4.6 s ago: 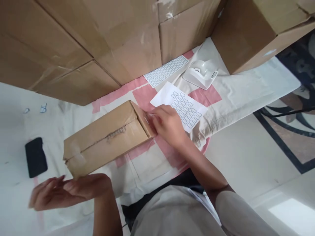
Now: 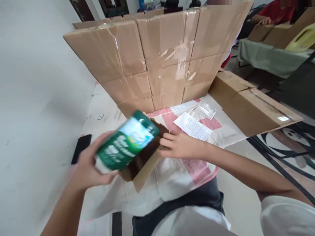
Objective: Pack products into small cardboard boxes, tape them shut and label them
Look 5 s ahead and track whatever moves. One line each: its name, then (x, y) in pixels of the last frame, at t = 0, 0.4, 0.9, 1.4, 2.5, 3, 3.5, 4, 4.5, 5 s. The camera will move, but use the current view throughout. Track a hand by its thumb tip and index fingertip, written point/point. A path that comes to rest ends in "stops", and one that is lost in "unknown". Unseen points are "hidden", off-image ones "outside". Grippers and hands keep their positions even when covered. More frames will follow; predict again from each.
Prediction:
small brown cardboard box: (145, 157) (143, 144) (143, 142) (146, 144) (141, 143) (145, 137) (143, 140) (143, 140) (138, 140) (140, 138)
strip of clear tape: hidden hidden hidden hidden hidden hidden (190, 138) (163, 150) (124, 147) (127, 151)
right hand: (163, 148)/(161, 151) (167, 143)/(162, 130) (157, 145)/(162, 120) (210, 107)/(208, 106) (212, 110)/(222, 113) (210, 115)/(219, 115) (189, 139)/(195, 139) (166, 151)/(173, 144) (147, 142)/(140, 133) (147, 140)/(142, 133)

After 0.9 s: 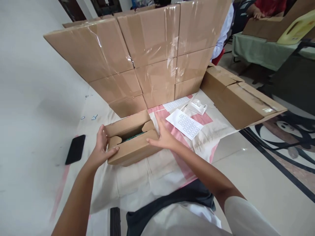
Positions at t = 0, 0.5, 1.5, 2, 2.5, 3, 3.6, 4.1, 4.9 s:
white label sheet: (185, 124) (185, 124) (185, 124) (185, 124) (185, 124) (185, 124) (185, 124) (185, 124) (186, 135)
strip of clear tape: hidden hidden hidden hidden (177, 132) (152, 146) (115, 145) (119, 148) (117, 145)
left hand: (118, 147)/(100, 127) (130, 153)/(130, 141) (124, 165)/(127, 143) (130, 154)/(130, 138) (151, 151)/(150, 145) (136, 146)/(136, 152) (116, 147)/(110, 147) (118, 138)/(119, 134) (191, 132)/(185, 124)
right hand: (146, 141)/(151, 117) (201, 102)/(199, 101) (203, 105)/(213, 107) (201, 110)/(210, 110) (172, 133)/(179, 133) (153, 146)/(161, 139) (137, 139)/(130, 130) (137, 137)/(133, 130) (188, 129)/(188, 131)

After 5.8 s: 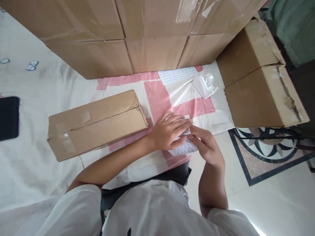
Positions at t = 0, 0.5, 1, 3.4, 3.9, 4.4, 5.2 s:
small brown cardboard box: (97, 125) (97, 125) (97, 125) (134, 131) (265, 195) (287, 151) (260, 97)
white label sheet: (182, 138) (182, 137) (194, 109) (188, 109) stops
left hand: (186, 136)/(193, 125) (181, 128)/(181, 129) (180, 122)/(178, 125) unknown
right hand: (189, 135)/(195, 143) (189, 136)/(195, 145) (191, 122)/(189, 116) (144, 173)/(167, 127) (264, 233)/outside (276, 177)/outside (255, 117)/(288, 105)

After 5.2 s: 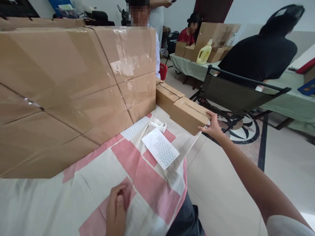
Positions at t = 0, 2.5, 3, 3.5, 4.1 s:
small brown cardboard box: (191, 115) (184, 106) stops
left hand: (120, 194)/(124, 187) outside unknown
right hand: (197, 128)/(205, 113) outside unknown

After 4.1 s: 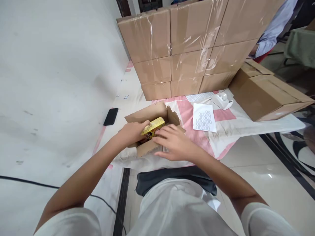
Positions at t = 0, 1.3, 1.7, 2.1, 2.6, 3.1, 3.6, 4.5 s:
small brown cardboard box: (153, 128) (161, 128) (161, 128) (161, 128) (160, 128) (161, 127) (160, 127) (166, 127)
white tape dispenser: (222, 100) (221, 102) (223, 102) (222, 103) (226, 102) (222, 102) (218, 105) (219, 106)
left hand: (144, 137)/(148, 127) (153, 135)/(154, 123) (155, 134)/(155, 123) (155, 135)/(156, 124) (155, 134)/(156, 124) (156, 134)/(156, 124) (156, 134)/(156, 123) (164, 130)/(163, 124)
right hand: (160, 147)/(158, 140) (218, 104)/(215, 101) (223, 100)/(225, 102) (224, 100)/(228, 100) (228, 101)/(235, 101) (227, 98)/(239, 98) (227, 101)/(236, 103) (237, 114)/(235, 119)

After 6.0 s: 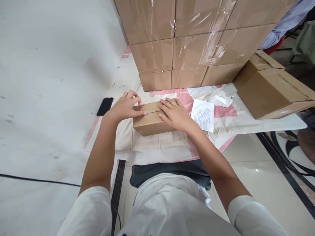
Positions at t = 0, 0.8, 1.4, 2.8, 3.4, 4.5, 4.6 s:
small label sticker: hidden hidden hidden (190, 130) (195, 125) (176, 120) (179, 123)
left hand: (145, 113)/(139, 108) (145, 114)/(142, 106) (202, 154)/(202, 156) (190, 131)/(189, 133) (176, 129)/(172, 126) (141, 116)/(131, 110) (143, 116)/(133, 108)
right hand: (159, 114)/(157, 106) (178, 109)/(177, 104) (204, 122)/(214, 113) (202, 127)/(202, 119) (196, 127)/(193, 129) (175, 126)/(172, 123) (175, 132)/(175, 123)

